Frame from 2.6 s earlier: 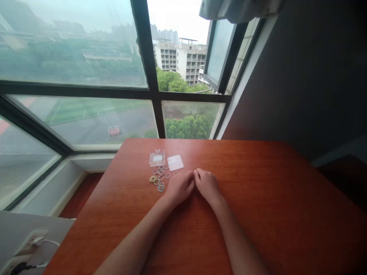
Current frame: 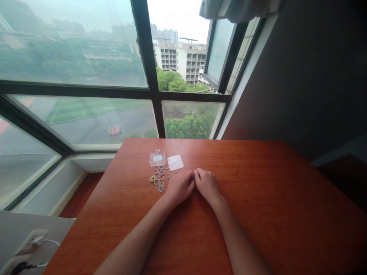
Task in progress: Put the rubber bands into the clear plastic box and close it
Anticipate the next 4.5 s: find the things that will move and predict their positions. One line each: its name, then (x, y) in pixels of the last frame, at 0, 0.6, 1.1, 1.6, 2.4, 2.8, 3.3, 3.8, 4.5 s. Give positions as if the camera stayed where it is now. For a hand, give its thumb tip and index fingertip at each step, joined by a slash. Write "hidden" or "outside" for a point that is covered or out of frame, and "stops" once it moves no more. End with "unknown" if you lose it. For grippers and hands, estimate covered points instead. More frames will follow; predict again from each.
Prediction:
clear plastic box: (157, 158) (159, 157) (159, 158) (170, 163) (183, 164) stops
clear plastic lid: (175, 162) (175, 162) (175, 162) (184, 163) (197, 165) stops
pile of colored rubber bands: (159, 177) (159, 177) (159, 177) (159, 177) (159, 177) (159, 177) (167, 181) (179, 187) (182, 186)
left hand: (194, 179)/(193, 182) (160, 158)/(161, 158) (157, 164)/(159, 163) (168, 169)/(172, 169) (180, 174)/(185, 172) (168, 166)/(170, 162) (168, 185)/(169, 180) (174, 184)/(177, 179) (177, 189)/(177, 187)
right hand: (196, 172)/(197, 179) (195, 173)/(196, 179) (189, 176)/(186, 168) (189, 175)/(185, 169) (199, 173)/(197, 174) (200, 172)/(196, 169) (198, 173)/(195, 167) (198, 172)/(195, 173) (192, 182)/(189, 182)

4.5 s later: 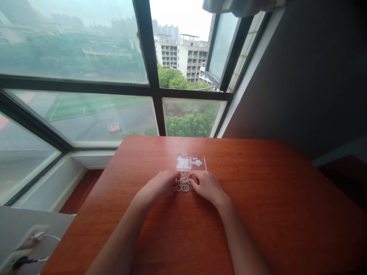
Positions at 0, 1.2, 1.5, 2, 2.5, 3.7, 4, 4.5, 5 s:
left hand: (177, 187)/(178, 185) (180, 179)/(179, 181) (177, 174)/(179, 170) (177, 180)/(177, 181) (175, 181)/(177, 182) (178, 190)/(179, 193) (180, 187)/(181, 192) (177, 185)/(180, 187) (175, 186)/(179, 189)
right hand: (192, 180)/(190, 180) (194, 176)/(193, 176) (198, 175)/(195, 170) (196, 177)/(194, 178) (195, 179)/(194, 181) (194, 190)/(194, 192) (193, 188)/(192, 190) (194, 186)/(188, 185) (201, 195)/(199, 193)

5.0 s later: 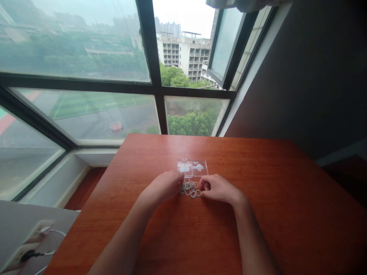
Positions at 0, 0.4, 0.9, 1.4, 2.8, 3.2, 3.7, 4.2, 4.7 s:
pink rubber band: (198, 193) (195, 190) (194, 182) (192, 172) hidden hidden hidden hidden hidden
pink rubber band: hidden hidden hidden hidden (195, 183) (195, 182) (196, 170) (195, 170) hidden
left hand: (177, 184)/(182, 187) (180, 185)/(181, 190) (181, 183)/(181, 187) (189, 174)/(189, 176) (178, 163)/(179, 164) (178, 163)/(179, 164) (184, 164)/(185, 165) (193, 172)/(192, 174) (182, 164)/(182, 166)
right hand: (204, 193)/(202, 191) (198, 190)/(198, 191) (197, 184)/(195, 185) (196, 174)/(194, 175) (197, 183)/(197, 185) (197, 182)/(198, 184) (198, 172)/(198, 173) stops

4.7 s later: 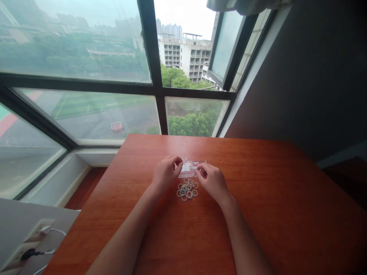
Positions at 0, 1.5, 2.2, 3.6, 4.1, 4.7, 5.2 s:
pink rubber band: hidden (185, 182) (189, 169) hidden hidden hidden hidden
pink rubber band: hidden hidden hidden hidden hidden (184, 183) (189, 175)
left hand: (182, 164)/(182, 166) (178, 164)/(179, 164) (187, 168)/(189, 167) (175, 163)/(177, 163) (176, 163)/(177, 163) (176, 163)/(178, 164) (180, 163)/(181, 164)
right hand: (198, 172)/(197, 173) (186, 183)/(186, 184) (190, 171)/(190, 174) (183, 185)/(181, 185) (185, 181)/(185, 182) (185, 183)/(185, 185) (191, 176)/(189, 177)

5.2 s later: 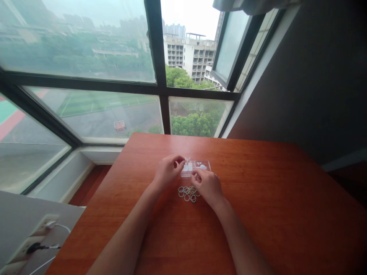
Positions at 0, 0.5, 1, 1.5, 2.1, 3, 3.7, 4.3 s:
pink rubber band: (193, 175) (194, 169) (189, 163) hidden hidden hidden hidden hidden
pink rubber band: (187, 198) (187, 198) (187, 198) (187, 198) (186, 197) (196, 169) hidden hidden
left hand: (184, 163)/(185, 164) (194, 169)/(194, 171) (187, 164)/(188, 165) (181, 162)/(182, 162) (181, 163)/(182, 163) (194, 169)/(194, 171) (183, 162)/(184, 163) (181, 161)/(181, 162)
right hand: (194, 176)/(192, 177) (197, 171)/(195, 173) (196, 172)/(194, 172) (196, 173)/(195, 173) (189, 194)/(183, 196) (199, 171)/(198, 172) (199, 176)/(197, 176) (200, 183)/(199, 184)

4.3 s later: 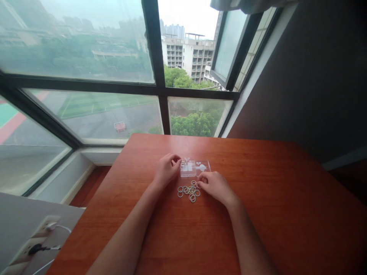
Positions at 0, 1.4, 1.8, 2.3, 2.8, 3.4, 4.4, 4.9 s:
pink rubber band: hidden hidden hidden hidden hidden (192, 194) (195, 176) (195, 169)
left hand: (180, 161)/(180, 162) (181, 162)/(182, 164) (181, 162)/(182, 163) (180, 162)/(181, 163) (180, 162)/(182, 163) (180, 162)/(182, 163) (183, 163)/(184, 164) (193, 172)/(193, 172)
right hand: (200, 183)/(198, 184) (197, 183)/(196, 185) (196, 193)/(194, 195) (193, 195)/(193, 197) (194, 194)/(194, 197) (194, 196)/(193, 198) (197, 178)/(195, 178) (199, 170)/(198, 171)

